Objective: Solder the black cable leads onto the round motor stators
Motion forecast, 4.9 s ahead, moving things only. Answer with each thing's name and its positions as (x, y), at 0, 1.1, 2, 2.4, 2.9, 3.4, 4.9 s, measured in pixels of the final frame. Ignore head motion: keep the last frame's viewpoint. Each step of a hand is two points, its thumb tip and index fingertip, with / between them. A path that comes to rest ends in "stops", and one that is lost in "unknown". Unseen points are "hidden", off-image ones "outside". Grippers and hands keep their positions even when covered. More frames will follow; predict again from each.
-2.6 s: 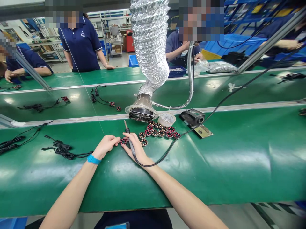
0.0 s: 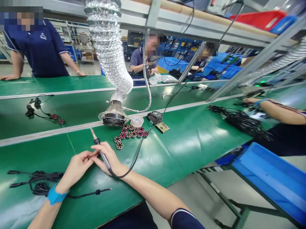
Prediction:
soldering iron: (103, 155) (102, 155) (115, 148) (114, 149) (115, 148) (115, 148) (98, 152)
bundled black cable: (45, 176) (38, 176) (43, 175) (43, 175) (43, 175) (43, 175) (36, 178)
left hand: (97, 157)/(97, 158) (96, 161)/(94, 166) (93, 151)/(93, 155) (93, 150)/(93, 154) (93, 150)/(93, 154) (93, 151)/(93, 154) (91, 152)/(93, 155)
right hand: (93, 158)/(92, 148) (96, 159)/(92, 155) (106, 148)/(103, 149) (105, 149)/(102, 150) (106, 147)/(103, 148) (106, 147)/(103, 148) (94, 151)/(88, 147)

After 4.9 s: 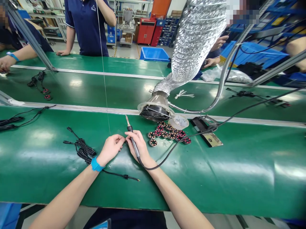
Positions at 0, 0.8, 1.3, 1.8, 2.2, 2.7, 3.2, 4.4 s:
soldering iron: (133, 141) (152, 155) (150, 154) (153, 153) (152, 153) (152, 153) (154, 152) (133, 143)
right hand: (130, 139)/(124, 133) (143, 149)/(137, 149) (140, 147)/(135, 149) (143, 147)/(138, 147) (143, 147)/(138, 148) (142, 147)/(137, 148) (144, 146)/(139, 145) (130, 142)/(125, 134)

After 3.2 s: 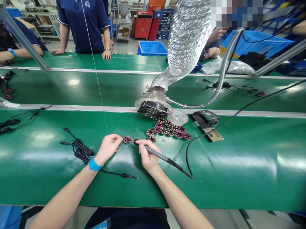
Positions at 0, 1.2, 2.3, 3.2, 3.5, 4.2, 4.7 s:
soldering iron: (151, 150) (130, 142) (130, 143) (152, 150) (150, 152) (148, 152) (152, 151)
right hand: (141, 144)/(136, 144) (128, 140)/(122, 133) (127, 142)/(121, 135) (143, 143)/(137, 146) (141, 145)/(135, 149) (139, 145)/(134, 149) (143, 143)/(137, 146)

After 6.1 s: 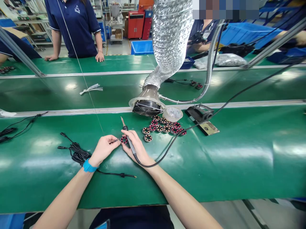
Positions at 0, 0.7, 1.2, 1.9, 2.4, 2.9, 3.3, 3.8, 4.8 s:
soldering iron: (130, 140) (130, 140) (130, 140) (130, 140) (132, 139) (131, 138) (129, 139) (127, 142) (156, 149)
round red motor stator: (124, 140) (124, 140) (124, 140) (124, 140) (126, 138) (125, 139) (124, 140) (121, 133) (115, 119)
left hand: (122, 141)/(119, 143) (122, 141)/(121, 145) (120, 139)/(120, 142) (119, 140)/(120, 142) (120, 141)/(119, 144) (123, 140)/(122, 142) (122, 140)/(121, 142) (125, 141)/(120, 147) (99, 121)/(101, 125)
right hand: (124, 143)/(121, 131) (125, 143)/(122, 131) (125, 143)/(122, 131) (125, 143)/(122, 131) (127, 142)/(125, 130) (126, 142)/(124, 130) (125, 142)/(121, 131) (125, 142)/(119, 134) (154, 148)/(147, 139)

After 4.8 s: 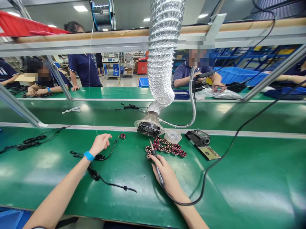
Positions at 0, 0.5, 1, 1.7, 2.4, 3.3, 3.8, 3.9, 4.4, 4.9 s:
soldering iron: (156, 165) (147, 163) (133, 154) stops
bundled black cable: (91, 156) (88, 149) (89, 145) stops
round red motor stator: (149, 155) (138, 155) (127, 155) stops
thin solder wire: (89, 89) (89, 89) (89, 89) (89, 89) (89, 89) (89, 89) (89, 89) (89, 89) (89, 89) (115, 105)
left hand: (111, 135)/(112, 139) (92, 151)/(93, 148) (124, 150)/(122, 158) (124, 154)/(121, 159) (126, 157)/(126, 159) (122, 155)/(121, 159) (123, 153)/(121, 156) (125, 157)/(122, 159) (122, 151)/(121, 154) (124, 153)/(123, 157)
right hand: (155, 165)/(149, 155) (147, 163)/(140, 154) (131, 161)/(127, 147) (127, 161)/(126, 147) stops

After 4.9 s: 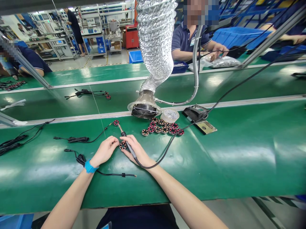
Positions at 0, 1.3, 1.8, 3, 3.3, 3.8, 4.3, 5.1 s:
soldering iron: (128, 144) (133, 140) (136, 142) (131, 145) (132, 144) (135, 142) (144, 145) (145, 145)
left hand: (119, 142)/(118, 146) (121, 145)/(121, 143) (124, 147)/(124, 153) (125, 151)/(122, 155) (123, 147)/(121, 153) (120, 142)/(118, 145) stops
right hand: (124, 150)/(120, 139) (125, 147)/(124, 135) (125, 146)/(126, 136) (124, 146)/(122, 140) (125, 145)/(124, 138) (131, 140)/(127, 135) (134, 142)/(131, 144) (135, 141)/(132, 143)

